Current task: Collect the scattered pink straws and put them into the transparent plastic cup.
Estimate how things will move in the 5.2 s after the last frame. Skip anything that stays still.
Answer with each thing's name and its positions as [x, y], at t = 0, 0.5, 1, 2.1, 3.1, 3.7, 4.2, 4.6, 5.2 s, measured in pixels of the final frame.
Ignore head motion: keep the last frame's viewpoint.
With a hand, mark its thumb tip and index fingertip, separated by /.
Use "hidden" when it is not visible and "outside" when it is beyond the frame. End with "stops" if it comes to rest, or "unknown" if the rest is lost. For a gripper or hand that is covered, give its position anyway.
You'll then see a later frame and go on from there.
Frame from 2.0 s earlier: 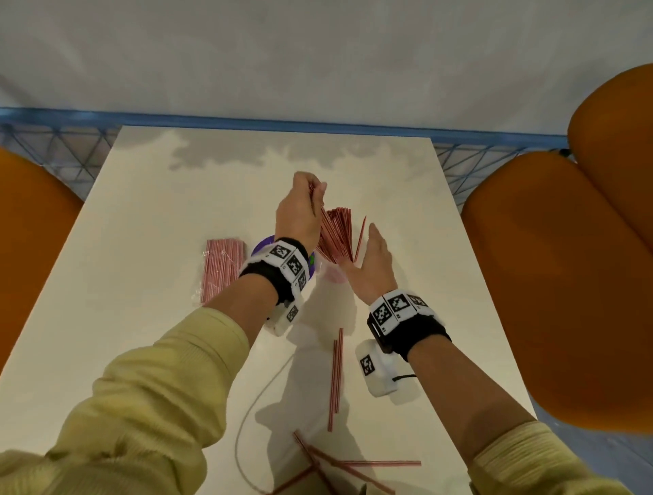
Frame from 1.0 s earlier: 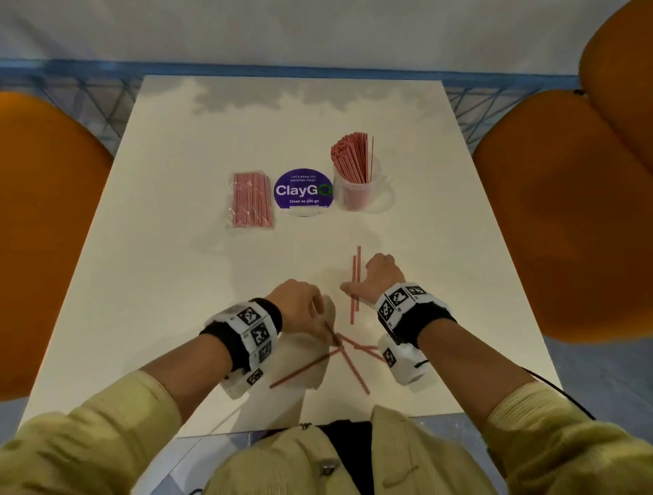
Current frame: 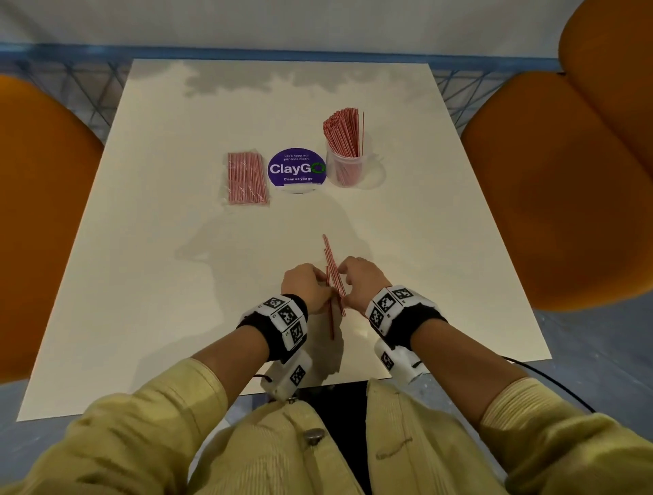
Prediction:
pair of pink straws: [335, 272] [333, 259] [333, 262] [337, 249] [308, 233] [283, 228] [298, 238] [316, 242] [340, 234]
pink straw: [329, 281] [334, 279] [330, 270] [312, 231] [287, 233] hidden hidden hidden hidden
pink straw: [388, 297] [388, 297] [388, 297] [388, 297] [388, 297] [400, 319] [386, 301] [374, 286] [346, 219]
left hand: [339, 289]/[330, 282] [337, 283]/[340, 286] [333, 278]/[335, 276] [302, 236]/[310, 246] [325, 204]/[320, 226] [296, 223]/[282, 226] [289, 239]/[283, 242] [309, 245]/[303, 242] [345, 229]/[344, 251]
right hand: [339, 299]/[340, 270] [337, 275]/[336, 271] [341, 267]/[339, 252] [334, 244]/[333, 255] [318, 237]/[312, 215] [395, 278]/[412, 282] [387, 280]/[390, 279] [361, 246]/[361, 249] [349, 216]/[347, 203]

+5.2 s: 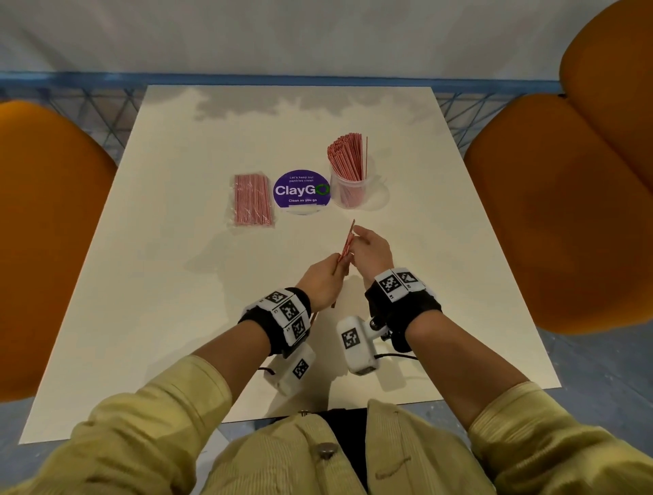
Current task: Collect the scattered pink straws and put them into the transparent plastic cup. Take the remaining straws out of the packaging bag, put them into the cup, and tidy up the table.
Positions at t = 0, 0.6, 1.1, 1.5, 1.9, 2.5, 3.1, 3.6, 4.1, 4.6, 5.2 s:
pair of pink straws: [343, 257] [303, 194] [303, 195] [350, 203] [321, 182] [359, 127] [367, 155] hidden hidden hidden hidden
clear plastic packaging bag: [251, 200] [251, 200] [251, 200] [251, 200] [251, 200] [251, 200] [251, 200] [251, 200] [253, 199] [264, 197] [299, 169]
pack-sized bundle of pink straws: [251, 199] [251, 199] [251, 199] [251, 199] [251, 199] [251, 199] [251, 199] [251, 199] [253, 200] [263, 198] [289, 168]
left hand: [348, 253]/[347, 274] [301, 168]/[314, 176] [298, 174]/[312, 178] [257, 174]/[272, 166] [328, 176]/[338, 188] [368, 119]/[362, 127] [358, 144]/[354, 130] [327, 125]/[316, 106] [247, 210]/[224, 203] [274, 199]/[265, 207] [285, 179]/[293, 163]
right hand: [352, 239]/[350, 226] [340, 212]/[325, 223] [323, 226]/[317, 239] [356, 224]/[351, 239] [336, 213]/[331, 224] [372, 168]/[382, 173] [366, 175]/[373, 177] [356, 152]/[360, 151] [268, 212]/[269, 207] [271, 215]/[265, 206] [333, 165]/[332, 159]

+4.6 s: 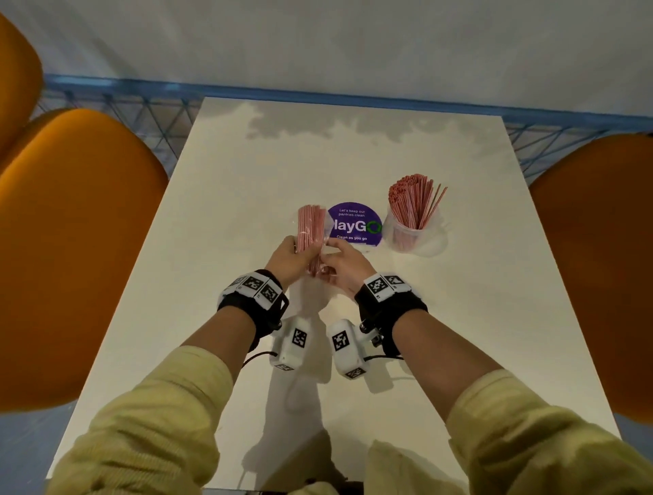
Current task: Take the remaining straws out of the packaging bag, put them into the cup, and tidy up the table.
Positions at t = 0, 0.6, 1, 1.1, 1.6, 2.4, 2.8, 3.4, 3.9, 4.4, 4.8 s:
clear plastic packaging bag: [312, 235] [360, 220] [396, 217] [402, 214] [384, 234] [392, 236] [389, 216] [439, 187] [395, 169] [362, 173] [354, 175]
pack-sized bundle of pink straws: [310, 236] [347, 216] [349, 229] [351, 227] [326, 212] [343, 216] [382, 225] [418, 237] [407, 246] [393, 246] [389, 242]
left hand: [324, 241]/[312, 245] [343, 231]/[354, 214] [363, 250]/[357, 229] [350, 246]/[347, 230] [300, 192]/[307, 210] [308, 155]/[328, 186] [390, 84]/[406, 74] [465, 79]/[444, 56] [386, 115]/[408, 122] [390, 156]/[389, 189] [388, 162]/[386, 196]
right hand: [318, 258]/[313, 246] [399, 221]/[398, 213] [460, 199]/[458, 182] [486, 195]/[488, 182] [471, 272]/[461, 252] [468, 252]/[445, 250] [436, 266]/[414, 261] [437, 259]/[430, 259] [433, 252]/[425, 254] [405, 256]/[397, 246] [371, 258]/[379, 256]

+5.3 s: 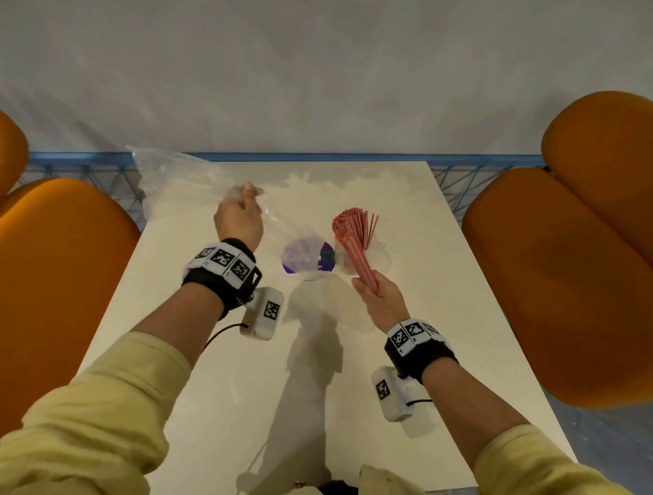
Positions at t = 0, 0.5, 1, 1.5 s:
clear plastic packaging bag: [230, 204] [316, 349] stops
pack-sized bundle of pink straws: [358, 260] [363, 266] [336, 267] [335, 216]
left hand: [250, 180]/[263, 190] [339, 355]/[300, 297] [336, 239]/[327, 235] [315, 183]/[313, 189]
right hand: [351, 278]/[352, 283] [355, 283]/[364, 297] [333, 284]/[337, 291] [360, 242]/[370, 231]

